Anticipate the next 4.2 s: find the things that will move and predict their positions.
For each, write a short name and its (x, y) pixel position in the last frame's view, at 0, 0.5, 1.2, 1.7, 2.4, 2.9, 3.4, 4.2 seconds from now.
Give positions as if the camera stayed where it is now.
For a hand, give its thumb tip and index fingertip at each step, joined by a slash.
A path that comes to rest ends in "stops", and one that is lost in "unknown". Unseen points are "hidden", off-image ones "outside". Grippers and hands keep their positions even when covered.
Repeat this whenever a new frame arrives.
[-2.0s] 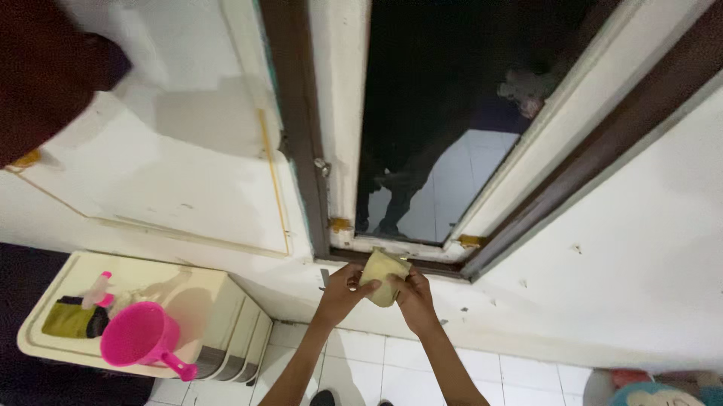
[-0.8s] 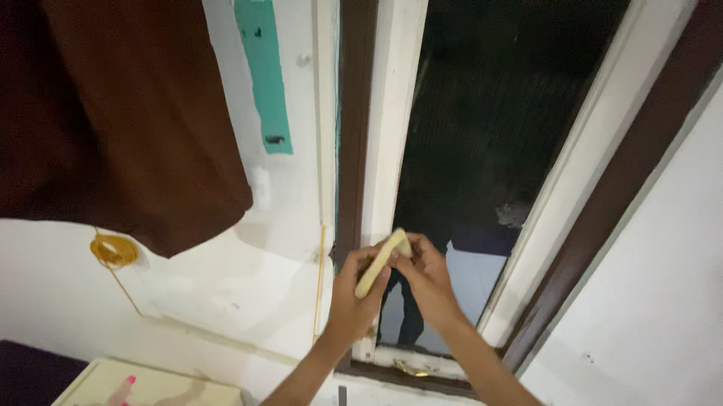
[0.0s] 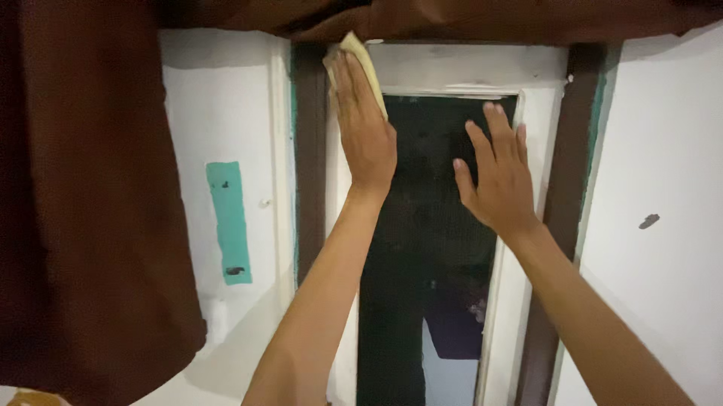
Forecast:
folded yellow cloth: (359, 77) (423, 76) (345, 76) (350, 124) (353, 124) (360, 226) (350, 106) (361, 233)
left hand: (371, 103)/(351, 55) (430, 109)/(442, 64) (345, 98)/(349, 65) (351, 152)/(352, 102) (352, 157)/(360, 107) (359, 252)/(365, 209) (346, 143)/(356, 89) (361, 264)/(361, 214)
right hand: (459, 162)/(470, 125) (466, 141)/(487, 100) (463, 143)/(485, 101) (436, 179)/(450, 136) (435, 187)/(450, 143) (427, 210)/(432, 172) stops

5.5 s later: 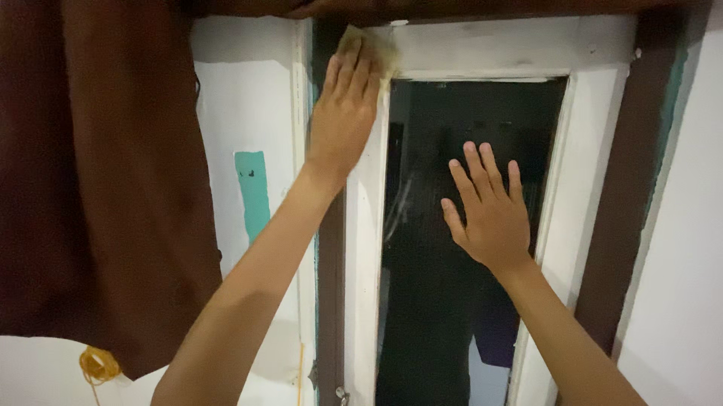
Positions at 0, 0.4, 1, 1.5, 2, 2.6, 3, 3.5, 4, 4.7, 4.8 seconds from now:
folded yellow cloth: (365, 59) (371, 170) (371, 111) (374, 200) (382, 115) (377, 176) (376, 214) (372, 107) (371, 174) (384, 211) (385, 161)
left hand: (360, 93)/(371, 54) (369, 192)/(380, 156) (373, 139)/(385, 98) (375, 226)/(381, 180) (378, 154)/(387, 101) (379, 200)/(383, 157) (374, 242)/(383, 197) (380, 131)/(388, 93) (381, 198)/(382, 163) (373, 232)/(382, 194) (369, 193)/(381, 149)

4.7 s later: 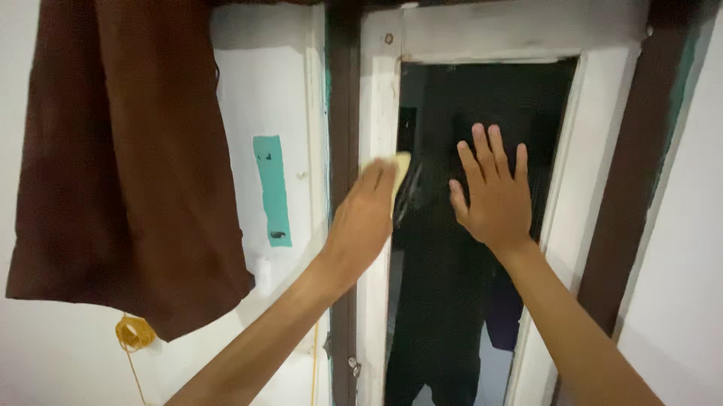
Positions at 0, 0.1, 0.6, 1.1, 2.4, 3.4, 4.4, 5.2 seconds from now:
folded yellow cloth: (390, 180) (392, 132) (394, 109) (387, 202) (390, 209) (402, 83) (388, 211) (394, 96)
left hand: (379, 200)/(388, 164) (376, 163)/(388, 120) (393, 138)/(402, 93) (381, 231)/(392, 187) (393, 241)/(396, 195) (402, 109)/(410, 62) (386, 237)/(394, 198) (393, 121)/(405, 75)
right hand: (454, 183)/(462, 144) (455, 180)/(464, 143) (457, 187)/(467, 149) (458, 187)/(468, 151) (462, 193)/(470, 156) (438, 227)/(442, 193) (454, 201)/(460, 168) (455, 199)/(461, 165)

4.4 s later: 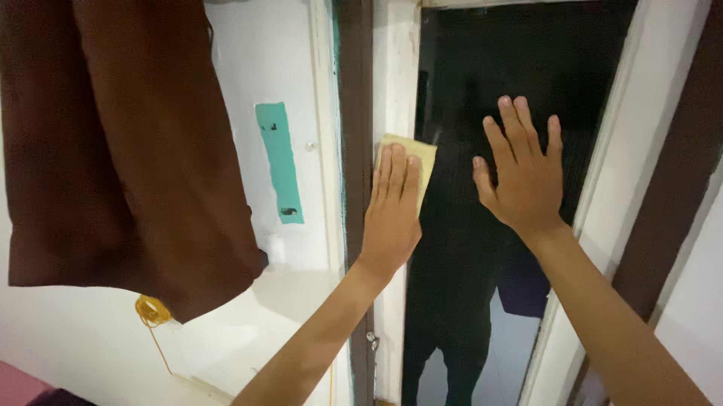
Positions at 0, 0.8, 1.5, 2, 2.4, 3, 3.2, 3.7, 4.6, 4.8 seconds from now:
folded yellow cloth: (406, 171) (415, 35) (391, 29) (412, 73) (403, 61) (412, 63) (411, 107) (406, 189) (413, 74) (408, 127)
left hand: (403, 199)/(412, 157) (412, 67)/(428, 7) (380, 93)/(382, 16) (409, 105)/(421, 54) (395, 119)/(401, 50) (414, 99)/(427, 43) (413, 143)/(423, 93) (402, 220)/(416, 171) (411, 109)/(428, 59) (408, 159)/(421, 114)

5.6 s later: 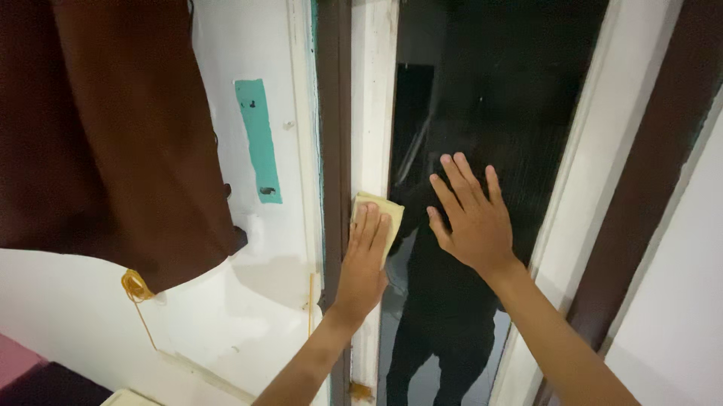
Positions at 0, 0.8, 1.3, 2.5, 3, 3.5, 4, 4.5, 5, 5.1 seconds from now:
folded yellow cloth: (376, 223) (379, 73) (378, 184) (389, 42) (392, 30) (396, 28) (383, 155) (373, 256) (364, 207) (375, 182)
left hand: (373, 255)/(383, 213) (375, 118)/(387, 56) (370, 220)/(383, 172) (381, 101)/(384, 28) (381, 78)/(396, 14) (384, 64)/(412, 10) (377, 185)/(393, 146) (370, 281)/(383, 252) (357, 244)/(368, 196) (368, 219)/(381, 171)
right hand: (430, 210)/(435, 178) (429, 213)/(430, 184) (426, 216)/(431, 187) (427, 210)/(435, 181) (427, 208)/(432, 179) (427, 208)/(430, 181) (425, 216)/(429, 190) (423, 219)/(428, 191) stops

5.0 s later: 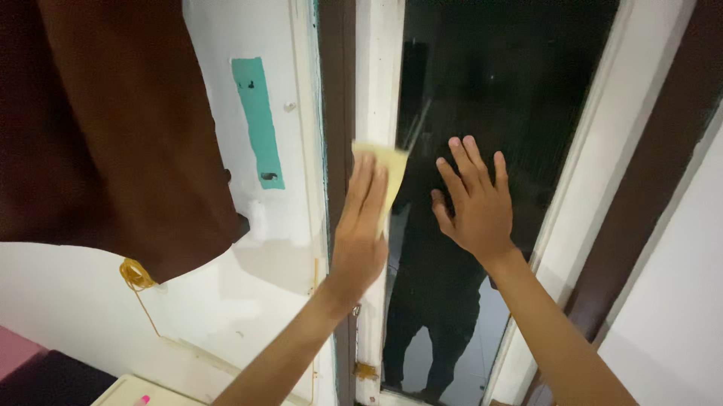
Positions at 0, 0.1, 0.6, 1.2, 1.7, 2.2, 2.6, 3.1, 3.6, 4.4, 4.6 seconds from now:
folded yellow cloth: (378, 178) (389, 152) (386, 199) (379, 268) (379, 251) (392, 221) (386, 276) (397, 176) (375, 181) (391, 251) (388, 282)
left hand: (372, 217)/(383, 167) (381, 191)/(395, 140) (386, 233)/(388, 187) (380, 297)/(384, 256) (376, 278)/(371, 238) (387, 250)/(395, 211) (379, 305)/(388, 266) (391, 212)/(398, 166) (381, 214)/(374, 171) (383, 282)/(392, 241) (379, 311)/(390, 272)
right hand: (437, 192)/(441, 162) (435, 192)/(441, 160) (435, 193)/(439, 163) (436, 208)/(440, 179) (439, 256)/(442, 228) (440, 257)/(442, 232) stops

